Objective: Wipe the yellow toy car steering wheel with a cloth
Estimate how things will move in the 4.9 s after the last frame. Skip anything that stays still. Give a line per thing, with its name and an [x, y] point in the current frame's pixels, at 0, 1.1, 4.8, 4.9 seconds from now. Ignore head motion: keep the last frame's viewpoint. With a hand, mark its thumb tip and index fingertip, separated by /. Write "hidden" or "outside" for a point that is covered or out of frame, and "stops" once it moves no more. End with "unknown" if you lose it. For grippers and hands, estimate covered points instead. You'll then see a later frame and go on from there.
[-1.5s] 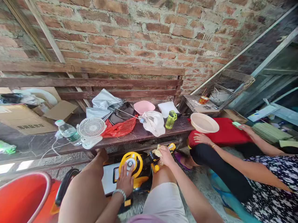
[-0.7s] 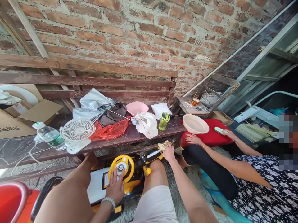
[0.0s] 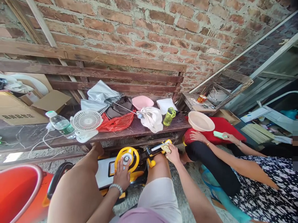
pale yellow cloth: [166, 149] [168, 153] [133, 154] [131, 158]
left hand: [127, 173]/[128, 160] [126, 177]/[129, 161] [127, 166]/[122, 154] [126, 168]/[122, 156]
right hand: [168, 152]/[165, 148] [168, 152]/[166, 151] [132, 162]/[132, 152] [131, 166]/[129, 158]

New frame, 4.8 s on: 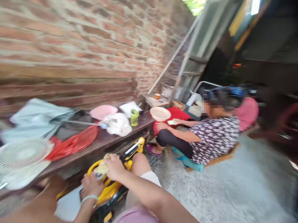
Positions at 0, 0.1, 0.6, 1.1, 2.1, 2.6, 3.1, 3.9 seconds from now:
pale yellow cloth: [103, 166] [103, 171] [92, 171] [106, 170] [92, 203] [116, 170] hidden hidden
left hand: [101, 182]/[90, 173] [99, 185]/[91, 176] [100, 188]/[93, 180] [99, 189]/[93, 180] [77, 192]/[86, 185] [95, 184]/[94, 185] [92, 189]/[88, 185] [97, 203]/[98, 181]
right hand: [104, 175]/[102, 165] [104, 178]/[100, 173] [97, 174]/[90, 168] [109, 176]/[103, 169] [98, 200]/[92, 201] [120, 175]/[115, 165] [116, 183]/[110, 179] [119, 179]/[114, 175]

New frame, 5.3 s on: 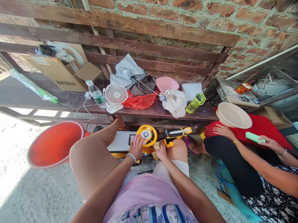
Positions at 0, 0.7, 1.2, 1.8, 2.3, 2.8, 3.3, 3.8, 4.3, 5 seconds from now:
pale yellow cloth: [157, 146] [159, 144] hidden hidden hidden [155, 150] [150, 151] [145, 153] [160, 137] [160, 138]
right hand: [156, 148]/[157, 142] [155, 149]/[152, 142] [150, 149]/[146, 143] [145, 152]/[139, 147] [155, 154]/[153, 145] [155, 149]/[155, 144] [141, 151]/[135, 145] [147, 148]/[141, 143] [164, 138]/[159, 130] [157, 138]/[155, 135]

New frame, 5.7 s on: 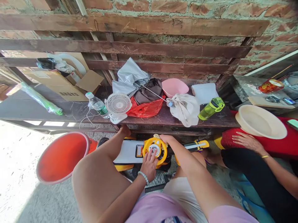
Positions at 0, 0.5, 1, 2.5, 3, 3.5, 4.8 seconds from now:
pale yellow cloth: [156, 136] [157, 133] [158, 131] [192, 135] [188, 136] [185, 137] [159, 164]
left hand: [155, 168]/[157, 162] [154, 168]/[157, 162] [154, 168]/[157, 162] [153, 166]/[156, 160] [156, 171]/[157, 160] [156, 170]/[158, 159] [155, 170]/[159, 156]

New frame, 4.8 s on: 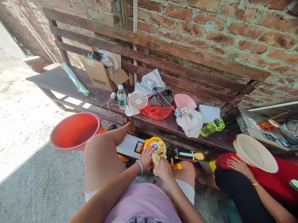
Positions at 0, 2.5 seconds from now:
left hand: [152, 165]/[157, 154] [149, 151]/[146, 147]

